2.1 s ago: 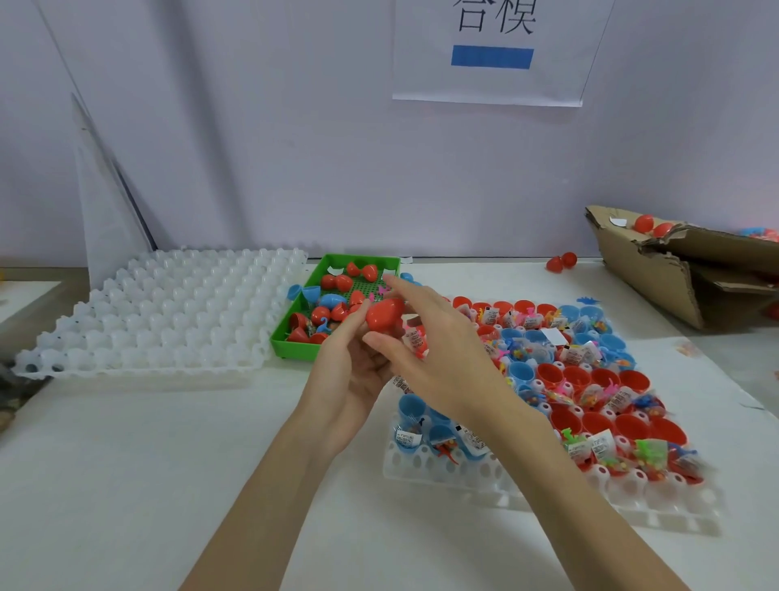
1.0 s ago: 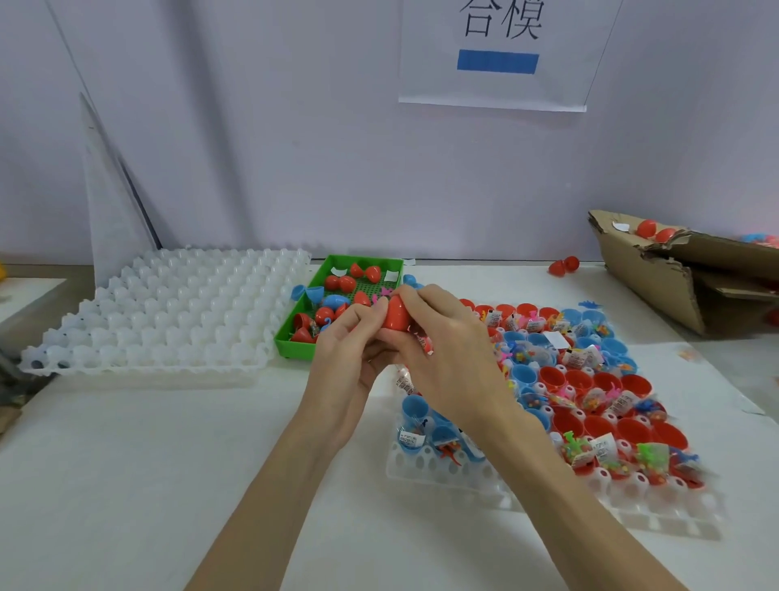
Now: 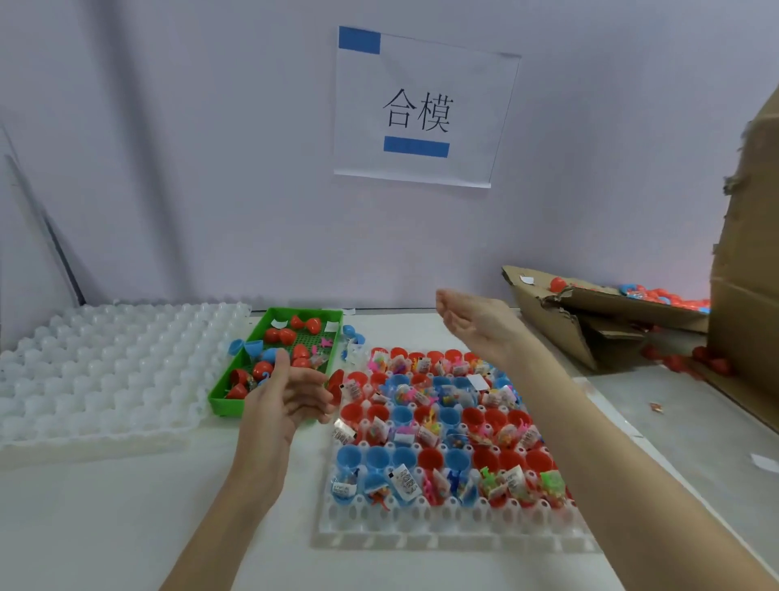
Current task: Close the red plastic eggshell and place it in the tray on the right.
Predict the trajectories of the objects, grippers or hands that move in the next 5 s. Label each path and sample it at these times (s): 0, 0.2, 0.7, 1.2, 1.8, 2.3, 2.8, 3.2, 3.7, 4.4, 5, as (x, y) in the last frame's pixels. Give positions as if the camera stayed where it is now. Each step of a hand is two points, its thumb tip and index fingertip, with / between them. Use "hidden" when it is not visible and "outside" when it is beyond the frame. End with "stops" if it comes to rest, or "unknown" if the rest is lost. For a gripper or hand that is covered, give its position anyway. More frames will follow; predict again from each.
red plastic eggshell: (354, 386) (354, 386) (350, 387) (338, 378) (355, 380) (345, 380) (343, 379) (342, 378) (350, 376) (337, 372) (335, 369)
left hand: (283, 351)/(329, 380) (280, 352)/(321, 383) (281, 356)/(318, 389) (356, 391)/(336, 361) (358, 401)/(350, 372) (344, 393)/(348, 364) (334, 379)/(343, 367) (336, 379)/(339, 368) (347, 383)/(349, 370) (344, 379)/(332, 347) (336, 373)/(332, 351)
right hand: (443, 294)/(436, 296) (390, 352)/(387, 351) (356, 366)/(355, 363) (359, 352)/(358, 356) (375, 351)/(373, 347) (356, 369)/(358, 354) (353, 367)/(357, 358) (347, 369)/(349, 356) (358, 364)/(355, 350) (354, 364)/(346, 342) (345, 376)/(339, 340)

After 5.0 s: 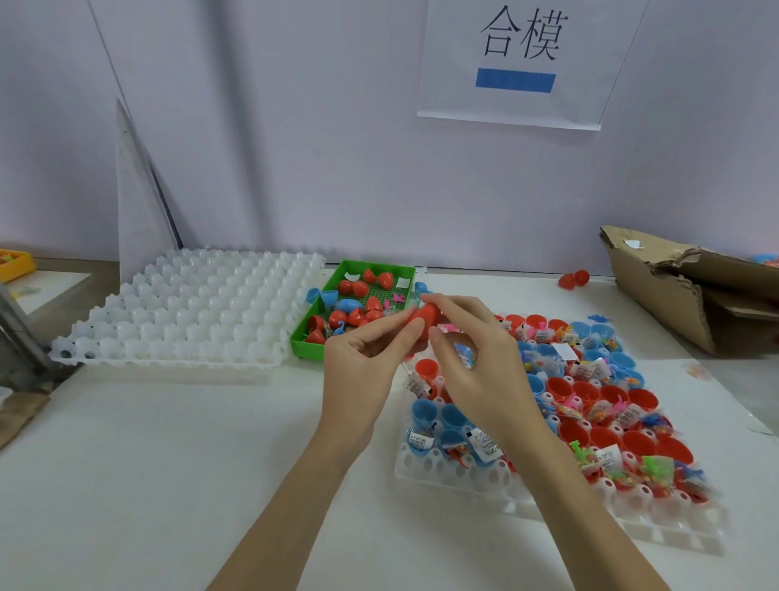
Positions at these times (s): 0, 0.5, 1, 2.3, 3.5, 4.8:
red plastic eggshell: (426, 317) (438, 330) (433, 323) (432, 329) (435, 324) (427, 323)
left hand: (418, 324)/(413, 302) (425, 329)/(429, 320) (438, 336)/(421, 320) (437, 336)/(428, 318) (429, 324)/(428, 323) (425, 318)/(441, 326)
right hand: (427, 329)/(422, 291) (422, 342)/(425, 317) (426, 342)/(434, 297) (430, 349)/(436, 295) (421, 335)/(423, 309) (417, 337)/(426, 288)

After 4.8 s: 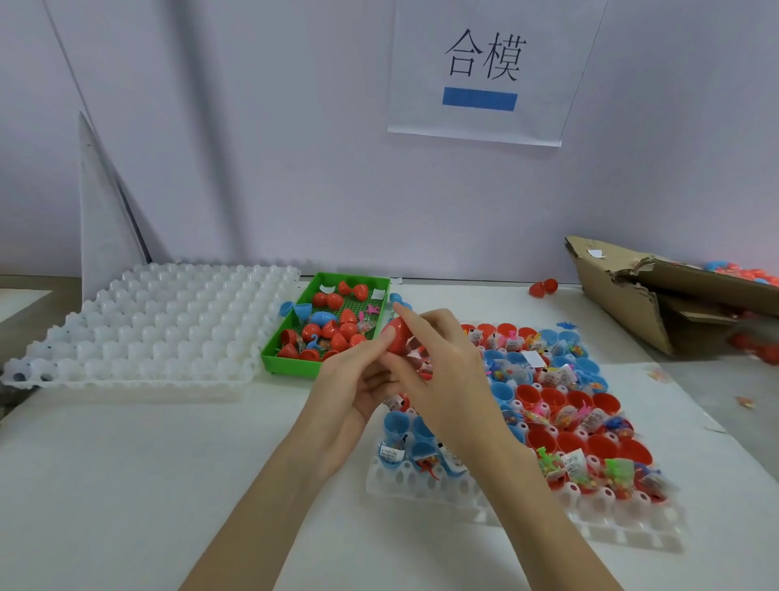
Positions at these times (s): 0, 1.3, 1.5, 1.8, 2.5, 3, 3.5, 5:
red plastic eggshell: hidden (426, 328) (426, 328) (426, 328) (411, 329) (359, 332) (365, 334) (394, 332)
small pink toy packet: hidden (404, 334) (404, 334) (404, 334) (404, 334) (404, 334) (376, 325) (340, 350)
left hand: (393, 330)/(411, 338) (319, 311)/(366, 347) (319, 316)/(365, 351) (322, 315)/(367, 349) (383, 343)/(372, 329) (359, 338)/(351, 326) (357, 339)/(353, 326) (374, 331)/(381, 323)
right hand: (386, 350)/(395, 301) (510, 256)/(499, 270) (442, 298)/(437, 298) (430, 314)/(431, 311) (414, 307)/(414, 309) (399, 307)/(394, 312) (399, 316)/(403, 317) (417, 319)/(409, 314)

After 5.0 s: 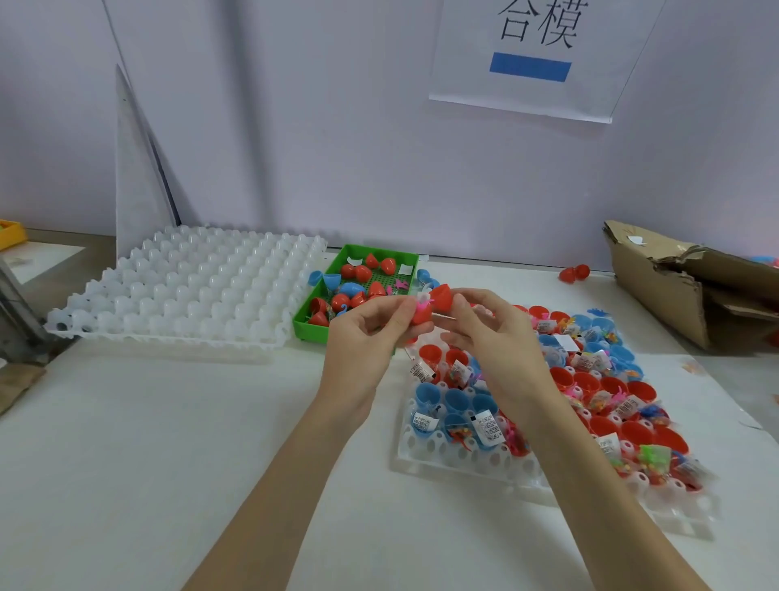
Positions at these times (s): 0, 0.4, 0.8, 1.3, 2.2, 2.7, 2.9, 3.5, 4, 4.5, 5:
left hand: (413, 302)/(419, 295) (420, 302)/(431, 298) (418, 305)/(424, 304) (407, 304)/(412, 304) (413, 303)/(415, 288) (405, 302)/(412, 280) (407, 300)/(415, 279) (402, 296)/(409, 276) (419, 296)/(418, 269) (438, 304)/(435, 290) (436, 310)/(433, 299)
right hand: (456, 293)/(446, 288) (453, 290)/(438, 274) (443, 299)/(433, 276) (436, 301)/(426, 282) (439, 301)/(437, 282) (427, 305)/(429, 285) (432, 301)/(440, 283) (420, 307)/(430, 289) (441, 296)/(442, 275) (429, 312)/(442, 280) (417, 327)/(433, 284)

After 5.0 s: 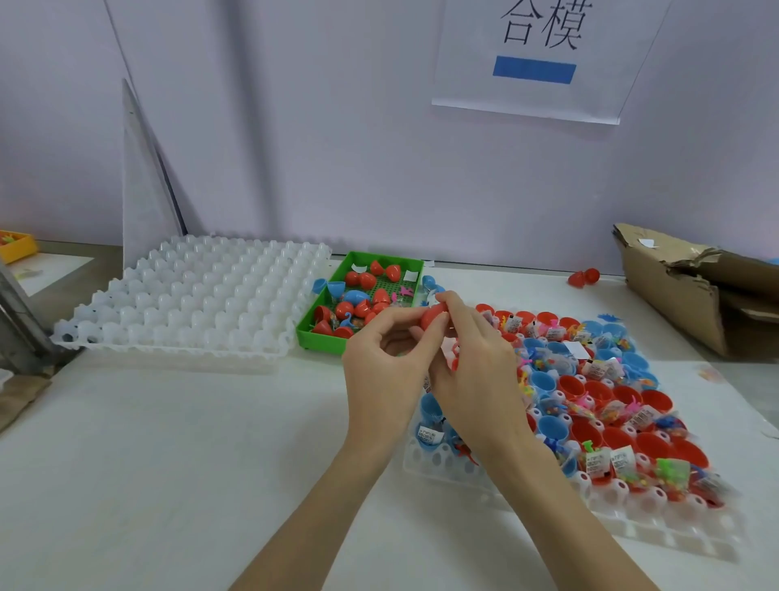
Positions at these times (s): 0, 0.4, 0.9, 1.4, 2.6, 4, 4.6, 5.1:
red plastic eggshell: hidden hidden hidden hidden (485, 316) (467, 334) (451, 337) (444, 339)
left hand: (440, 319)/(437, 308) (448, 322)/(440, 313) (439, 316)/(429, 320) (433, 305)/(430, 314) (377, 296)/(409, 334) (454, 337)/(455, 324) (439, 328)/(440, 326) (441, 337)/(437, 342)
right hand: (422, 336)/(437, 292) (429, 344)/(449, 282) (426, 334)/(420, 312) (425, 330)/(434, 287) (488, 299)/(487, 298) (482, 316)/(483, 316) (467, 316)/(459, 312) (459, 316)/(453, 311)

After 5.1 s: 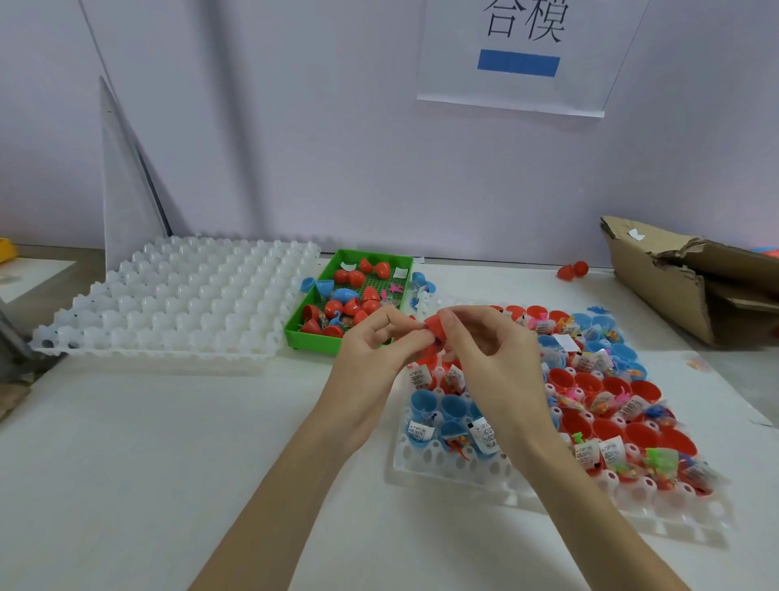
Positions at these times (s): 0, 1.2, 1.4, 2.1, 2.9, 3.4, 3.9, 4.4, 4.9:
red plastic eggshell: (432, 335) (435, 305) (438, 305) (443, 325) (436, 315) (441, 316) stops
left hand: (429, 333)/(426, 338) (431, 315)/(425, 281) (435, 316)/(428, 290) (435, 316)/(441, 325) (426, 303)/(455, 314) (438, 323)/(456, 326) (436, 327)/(449, 314) (436, 328)/(451, 319) (433, 334)/(452, 327)
right hand: (446, 311)/(441, 306) (450, 312)/(447, 290) (452, 310)/(443, 276) (434, 331)/(433, 297) (427, 331)/(436, 288) (431, 332)/(441, 284) (433, 335)/(443, 282) (433, 338)/(445, 277) (434, 339)/(438, 285)

